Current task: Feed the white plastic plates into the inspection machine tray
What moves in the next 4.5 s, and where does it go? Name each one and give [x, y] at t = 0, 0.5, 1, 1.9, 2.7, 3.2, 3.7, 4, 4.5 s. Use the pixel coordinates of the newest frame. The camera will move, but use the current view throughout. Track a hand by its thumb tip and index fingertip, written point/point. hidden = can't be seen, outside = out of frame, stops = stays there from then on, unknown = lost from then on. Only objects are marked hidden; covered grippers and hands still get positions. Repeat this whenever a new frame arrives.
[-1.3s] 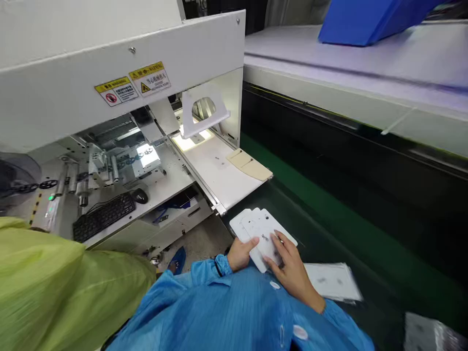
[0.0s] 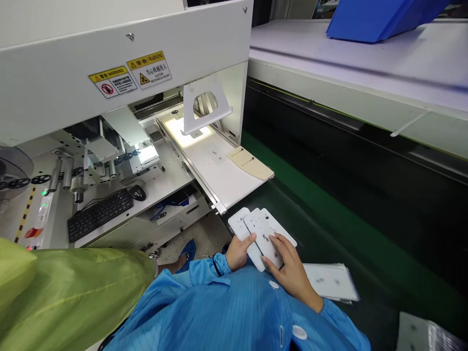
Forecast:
bunch of white plastic plates: [244, 236] [244, 232] [242, 230] [231, 228] [225, 214] stops
white plastic plate: [263, 237] [261, 233] [258, 230] [244, 194] [230, 172] [229, 168] [228, 164] [228, 162] [222, 161]
left hand: [255, 233]/[255, 223] [254, 229]/[254, 219] [251, 227]/[252, 217] [230, 220]/[236, 217] [224, 206]/[229, 203] [225, 207]/[229, 204] [225, 207]/[229, 203] [225, 206]/[229, 203] [229, 206]/[234, 204]
right hand: [265, 256]/[269, 235] [264, 253]/[268, 234] [262, 251]/[265, 232] [248, 208]/[249, 196] [229, 189]/[230, 178] unknown

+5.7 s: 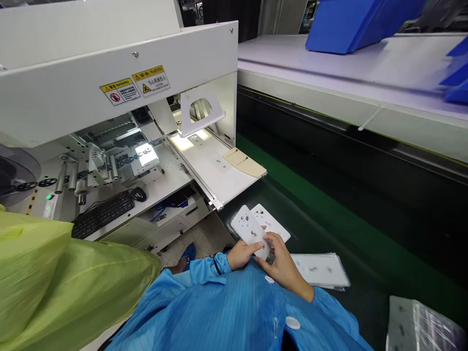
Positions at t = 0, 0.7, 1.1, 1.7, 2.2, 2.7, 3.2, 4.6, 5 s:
bunch of white plastic plates: [250, 232] [249, 231] [250, 236] [242, 233] [239, 231] [233, 226] [235, 221] [233, 223] [229, 220]
white plastic plate: hidden hidden hidden [262, 236] [256, 231] [248, 224] [251, 221] [249, 210] [236, 185]
left hand: [263, 243]/[265, 229] [253, 235]/[257, 230] [256, 237]/[258, 230] [252, 233]/[249, 223] [249, 231]/[251, 222] [241, 225]/[244, 217] [243, 219]/[246, 212] [237, 218]/[241, 216] [232, 215]/[238, 215]
right hand: [258, 256]/[262, 238] [255, 255]/[261, 237] [260, 251]/[265, 236] [263, 256]/[269, 238] [258, 250]/[264, 234] [251, 242]/[256, 228] [254, 238]/[259, 225] [252, 225]/[256, 216] [239, 194]/[242, 187]

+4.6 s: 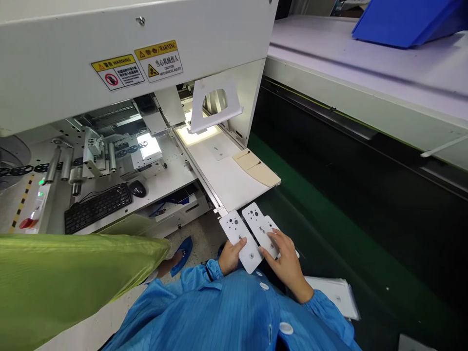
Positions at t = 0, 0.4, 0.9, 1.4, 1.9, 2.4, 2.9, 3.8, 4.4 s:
bunch of white plastic plates: [241, 241] [236, 238] [227, 232] [226, 230] [226, 229] [226, 229] [228, 228] [250, 248] [251, 259]
white plastic plate: [260, 229] [245, 193] [236, 173] [235, 172] stops
left hand: [246, 238]/[249, 233] [241, 233]/[246, 232] [231, 227]/[235, 224] [230, 224]/[235, 223] [230, 223]/[235, 222] [230, 223]/[234, 222] [232, 223]/[236, 221] [253, 248]/[259, 243] [261, 262]/[265, 251]
right hand: [262, 247]/[267, 234] [249, 206]/[253, 198] [239, 189]/[244, 181] [229, 198]/[233, 186] [231, 193]/[232, 184] [242, 191]/[233, 182] [238, 197]/[233, 191] [252, 274]/[261, 251] [261, 283]/[271, 259]

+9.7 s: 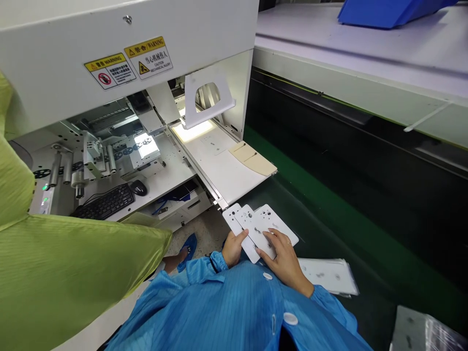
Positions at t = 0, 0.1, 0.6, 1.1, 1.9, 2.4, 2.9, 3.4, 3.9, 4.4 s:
bunch of white plastic plates: [240, 232] [239, 231] [231, 225] [223, 217] [226, 213] [226, 213] [227, 213] [233, 216] [248, 228] [260, 241]
white plastic plate: [256, 231] [254, 229] [242, 186] [229, 161] [228, 156] [228, 153] [227, 151] [224, 155] stops
left hand: [248, 229]/[249, 221] [247, 228]/[248, 220] [233, 220]/[239, 218] [224, 212]/[231, 211] [227, 209]/[233, 208] [227, 208]/[233, 207] [227, 208]/[234, 208] [230, 210]/[239, 211] [250, 227]/[257, 228] [272, 251]/[276, 246]
right hand: [259, 248]/[263, 232] [257, 247]/[261, 231] [250, 205]/[254, 195] [232, 177]/[237, 169] unknown

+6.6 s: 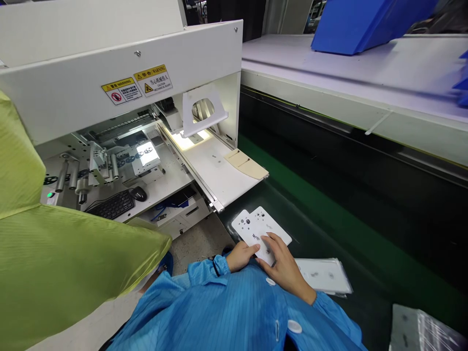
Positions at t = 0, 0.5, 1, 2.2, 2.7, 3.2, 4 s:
bunch of white plastic plates: [254, 237] [254, 237] [254, 236] [255, 236] [254, 236] [250, 234] [229, 181]
left hand: [261, 244]/[267, 241] [262, 244]/[268, 241] [263, 244]/[268, 242] [263, 244]/[268, 241] [262, 244]/[266, 242] [258, 241]/[264, 240] [225, 219]/[233, 223]

